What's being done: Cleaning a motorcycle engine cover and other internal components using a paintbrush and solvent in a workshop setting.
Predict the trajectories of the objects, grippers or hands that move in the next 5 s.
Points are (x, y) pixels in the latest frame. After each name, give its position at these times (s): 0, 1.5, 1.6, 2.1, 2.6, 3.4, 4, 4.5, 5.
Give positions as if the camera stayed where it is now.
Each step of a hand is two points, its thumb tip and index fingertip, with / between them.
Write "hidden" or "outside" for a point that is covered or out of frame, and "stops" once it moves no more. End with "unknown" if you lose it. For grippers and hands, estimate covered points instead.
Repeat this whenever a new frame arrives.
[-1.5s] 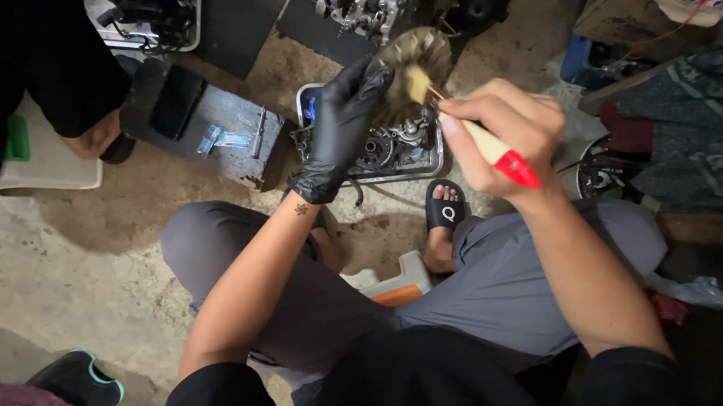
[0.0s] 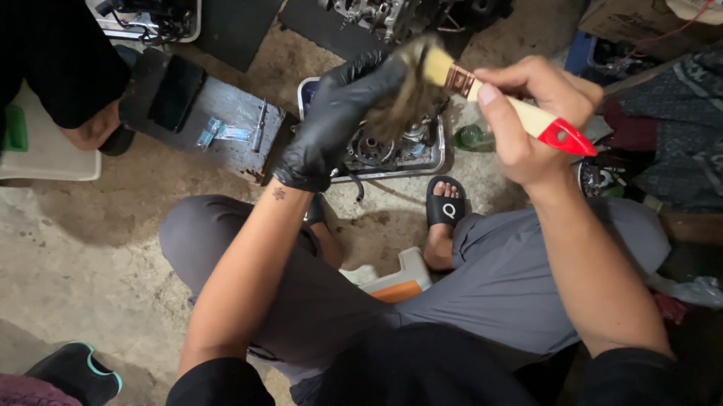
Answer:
paintbrush with red-tipped handle: (506, 103) (479, 117) (491, 112) (451, 120) (491, 93) (493, 88) (496, 114) (508, 88) (464, 107)
round finned metal pulley plate: (404, 88) (398, 88) (397, 86) (389, 86) (405, 83) (409, 88) (410, 89) (394, 64) (412, 49)
left hand: (395, 69)/(406, 72) (404, 80)/(406, 88) (402, 78)/(401, 98) (394, 79)/(395, 78) (403, 79)/(398, 100) (404, 82)/(415, 83) (402, 90)/(393, 105) (375, 52)/(380, 32) (362, 62)/(380, 42)
right hand: (487, 88)/(481, 80) (456, 96)/(456, 97) (473, 94)/(471, 92) (433, 106)/(433, 108) (475, 82)/(477, 72) (475, 80)/(478, 68) (474, 96)/(470, 99) (509, 71)/(493, 61) (454, 88)/(449, 101)

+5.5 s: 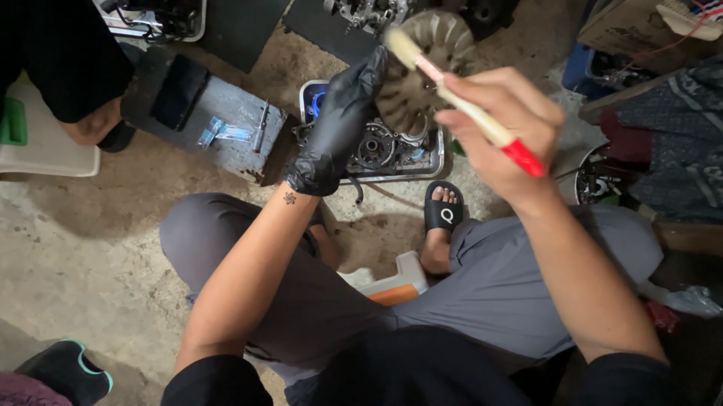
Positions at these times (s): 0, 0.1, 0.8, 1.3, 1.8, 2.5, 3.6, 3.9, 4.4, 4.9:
paintbrush with red-tipped handle: (463, 105) (453, 102) (484, 108) (489, 117) (476, 102) (479, 113) (487, 117) (497, 122) (480, 125) (475, 131)
round finned metal pulley plate: (423, 72) (417, 82) (419, 87) (413, 97) (407, 93) (405, 95) (410, 98) (406, 87) (401, 99) (394, 92)
left hand: (380, 67)/(402, 72) (390, 76)/(402, 73) (410, 90)/(419, 77) (407, 96)/(409, 95) (405, 89)/(402, 93) (410, 102)/(412, 88) (415, 104)/(419, 87) (409, 102)/(416, 69) (415, 104)/(418, 80) (402, 101)/(409, 91)
right hand: (439, 112)/(450, 83) (427, 110)/(441, 82) (461, 94)/(464, 85) (466, 92)/(469, 102) (450, 99)/(464, 82) (460, 96)/(454, 99) (463, 100)/(463, 111) (473, 99)/(471, 114) (463, 103)/(463, 118) (462, 112)/(457, 115)

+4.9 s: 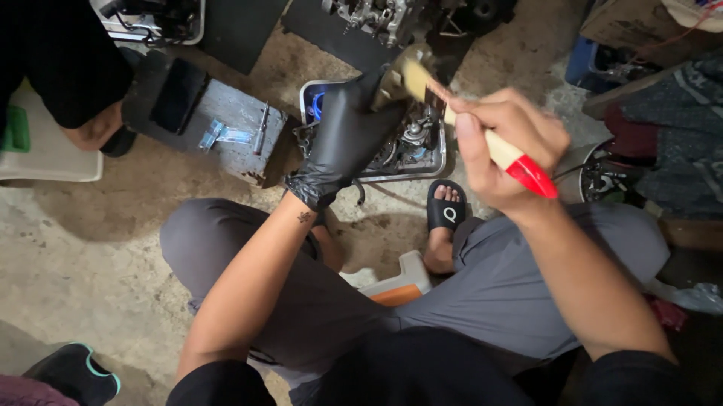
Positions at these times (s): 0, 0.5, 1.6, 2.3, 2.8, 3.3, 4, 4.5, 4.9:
paintbrush with red-tipped handle: (478, 132) (532, 104) (473, 125) (525, 101) (486, 114) (485, 130) (461, 134) (464, 133) (470, 112)
round finned metal pulley plate: (395, 92) (407, 87) (404, 87) (415, 90) (415, 91) (423, 92) (416, 65) (415, 61) (407, 59)
left hand: (403, 101)/(411, 91) (409, 94)/(408, 82) (406, 100)/(410, 92) (404, 109)/(403, 118) (411, 108)/(417, 96) (411, 106)/(419, 90) (367, 74)/(389, 66) (375, 95)/(383, 54) (374, 64)/(399, 45)
right hand: (464, 113)/(459, 115) (536, 79)/(513, 84) (456, 102)/(460, 107) (513, 76)/(500, 84) (474, 90)/(475, 103) (465, 107)/(474, 126) (438, 129)/(440, 119) (442, 133)/(439, 117) (449, 125)/(453, 91)

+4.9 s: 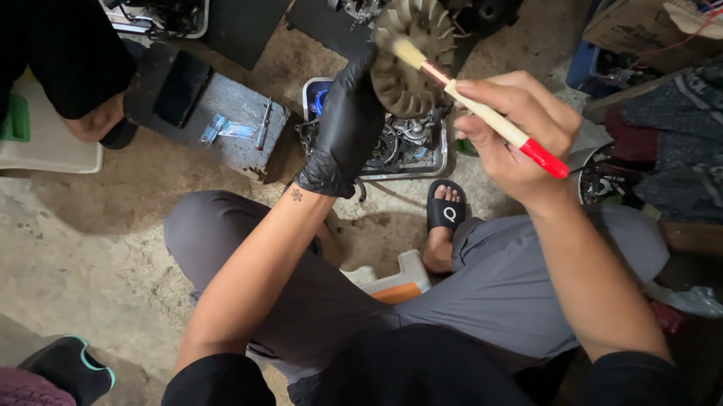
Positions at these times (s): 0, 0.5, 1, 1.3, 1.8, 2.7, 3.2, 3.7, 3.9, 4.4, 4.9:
paintbrush with red-tipped handle: (477, 108) (466, 119) (463, 135) (457, 117) (495, 120) (475, 111) (446, 118) (435, 138) (440, 151) (446, 133) (452, 144)
round finned metal pulley plate: (413, 56) (406, 55) (403, 49) (406, 53) (406, 49) (408, 50) (393, 37) (375, 31) (372, 40) (378, 32) (375, 38)
left hand: (381, 60)/(406, 43) (365, 46)/(396, 31) (380, 85)/(397, 44) (393, 77)/(404, 56) (388, 76)/(390, 41) (384, 83)/(367, 35) (379, 74)/(375, 51) (364, 60)/(358, 33) (366, 64)/(360, 38) stops
right hand: (456, 121)/(460, 88) (438, 123)/(444, 107) (433, 135)/(434, 117) (437, 113)/(436, 103) (468, 119)/(464, 108) (463, 117)/(455, 100) (432, 114)/(432, 93) (424, 134)/(413, 117) (426, 138)/(414, 130) (438, 130)/(428, 116) (436, 134)/(428, 131)

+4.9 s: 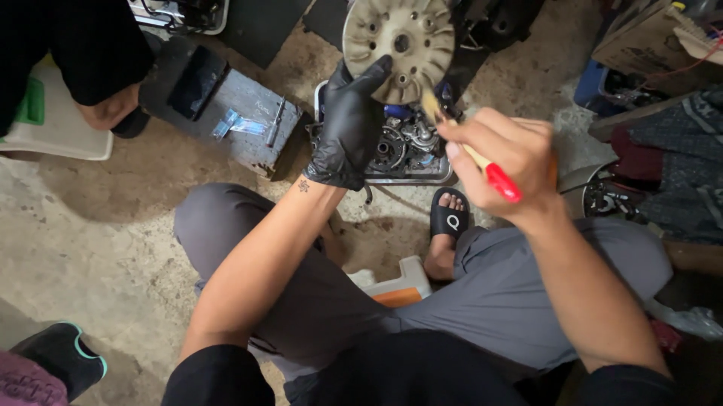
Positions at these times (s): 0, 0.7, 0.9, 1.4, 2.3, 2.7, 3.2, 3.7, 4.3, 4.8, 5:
paintbrush with red-tipped handle: (470, 150) (478, 134) (537, 133) (524, 107) (589, 84) (578, 74) (541, 91) (515, 108) (529, 114) (504, 127) (494, 110)
round finned metal pulley plate: (399, 44) (403, 36) (405, 36) (408, 37) (417, 46) (402, 41) (407, 53) (401, 52) (412, 58) (422, 60) (435, 68)
left hand: (390, 64)/(383, 44) (389, 54)/(383, 34) (387, 58)/(381, 28) (389, 57)/(383, 24) (396, 59)/(393, 33) (383, 44)/(382, 23) (386, 50)/(389, 32) (387, 48)/(385, 34) (400, 62)/(404, 58) (408, 66)/(412, 54) (417, 64)/(418, 48)
right hand: (455, 140)/(446, 136) (474, 129)/(468, 124) (525, 127)/(523, 111) (495, 121)/(510, 89) (599, 78)/(579, 70) (576, 78)/(565, 66) (518, 77)/(513, 80) (498, 83)/(506, 84) (505, 93)/(507, 89) (472, 116)/(481, 108) (467, 109)/(482, 84)

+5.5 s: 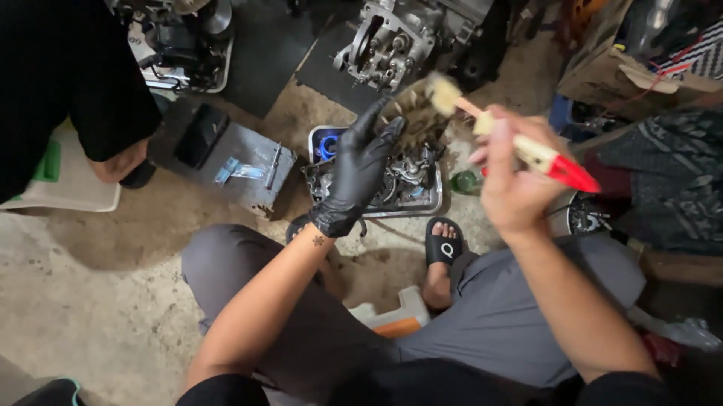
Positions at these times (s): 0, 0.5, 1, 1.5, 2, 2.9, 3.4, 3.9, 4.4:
paintbrush with red-tipped handle: (513, 140) (505, 137) (519, 142) (475, 156) (485, 125) (563, 132) (541, 146) (522, 150) (491, 139)
round finned metal pulley plate: (413, 117) (384, 126) (390, 129) (405, 140) (378, 134) (341, 177) (363, 176) (374, 182) (374, 182)
left hand: (411, 125)/(400, 98) (380, 124)/(369, 106) (375, 122)/(368, 101) (383, 128)/(388, 106) (354, 114)/(369, 107) (342, 153)/(338, 160) (350, 170)/(352, 177) (363, 186)/(360, 191) (363, 193)/(360, 200)
right hand: (503, 127)/(496, 113) (482, 119)/(475, 117) (505, 131)/(491, 114) (463, 148)/(455, 139) (464, 116)/(461, 120) (555, 104)/(557, 125) (513, 125)/(510, 137) (498, 128)/(498, 142) (467, 127)/(470, 142)

